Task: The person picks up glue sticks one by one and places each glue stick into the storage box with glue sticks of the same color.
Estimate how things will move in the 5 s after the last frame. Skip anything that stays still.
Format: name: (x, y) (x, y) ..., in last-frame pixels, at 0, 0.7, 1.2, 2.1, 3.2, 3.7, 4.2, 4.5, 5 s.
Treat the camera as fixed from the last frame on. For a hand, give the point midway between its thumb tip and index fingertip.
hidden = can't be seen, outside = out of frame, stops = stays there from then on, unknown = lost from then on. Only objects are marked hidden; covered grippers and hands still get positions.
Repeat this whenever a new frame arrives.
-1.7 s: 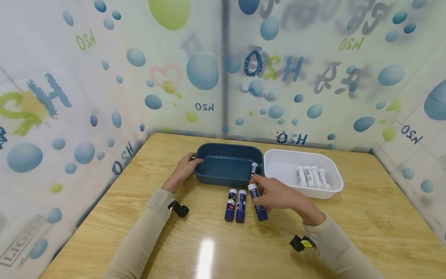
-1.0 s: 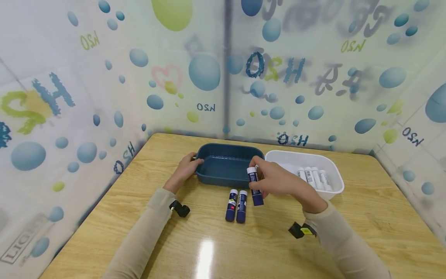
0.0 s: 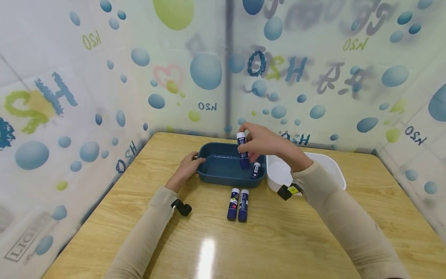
blue glue stick with white end: (243, 150) (243, 146) (245, 156) (248, 166) stops
right hand: (235, 143) (236, 141) (239, 149) (243, 159) (243, 162) (243, 155) (237, 151) (239, 165) (248, 181)

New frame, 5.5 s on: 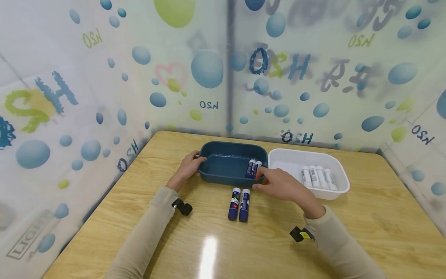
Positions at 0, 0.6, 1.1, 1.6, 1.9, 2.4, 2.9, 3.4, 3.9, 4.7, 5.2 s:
right hand: (251, 185) (245, 192) (237, 197) (239, 199) (239, 200) (239, 204) (238, 204) (236, 203) (236, 202) (237, 198) (237, 196)

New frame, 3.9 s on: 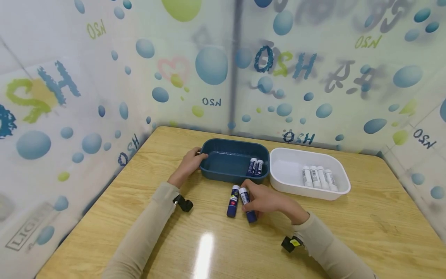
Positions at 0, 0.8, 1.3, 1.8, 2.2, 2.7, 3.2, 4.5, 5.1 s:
blue glue stick with white end: (248, 205) (249, 201) (249, 200) (249, 200) (249, 200) (249, 195) (244, 179) (235, 139) (237, 139)
right hand: (237, 200) (238, 196) (238, 194) (239, 194) (239, 193) (239, 188) (234, 174) (226, 133) (229, 135)

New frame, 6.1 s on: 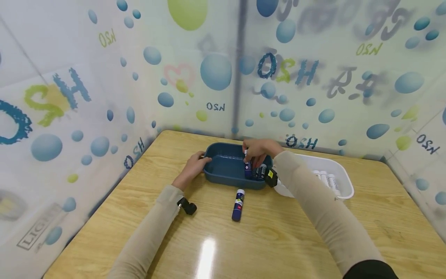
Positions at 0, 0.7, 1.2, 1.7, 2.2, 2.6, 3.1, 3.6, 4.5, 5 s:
right hand: (240, 156) (243, 164) (244, 167) (244, 166) (246, 165) (240, 163) (235, 187) (237, 198) (230, 198) (230, 201)

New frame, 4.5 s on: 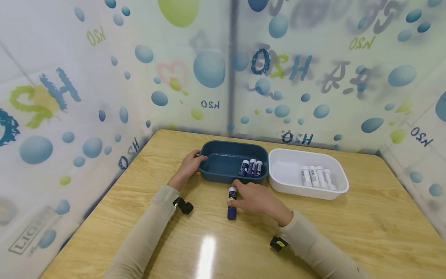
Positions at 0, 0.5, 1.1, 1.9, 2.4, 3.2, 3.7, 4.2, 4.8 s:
blue glue stick with colorful label: (232, 203) (234, 206) (236, 210) (235, 211) (234, 210) (234, 206) (231, 194) (232, 168) (230, 150)
right hand: (226, 196) (226, 199) (226, 204) (225, 205) (224, 204) (225, 201) (221, 187) (222, 161) (221, 144)

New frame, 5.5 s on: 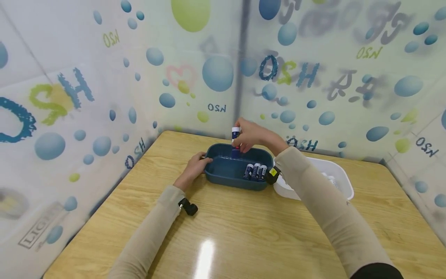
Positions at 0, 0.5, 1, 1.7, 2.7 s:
blue glue stick with colorful label: (236, 143) (242, 143) (242, 154) (242, 167) (241, 171)
right hand: (230, 138) (237, 140) (237, 150) (239, 160) (239, 165)

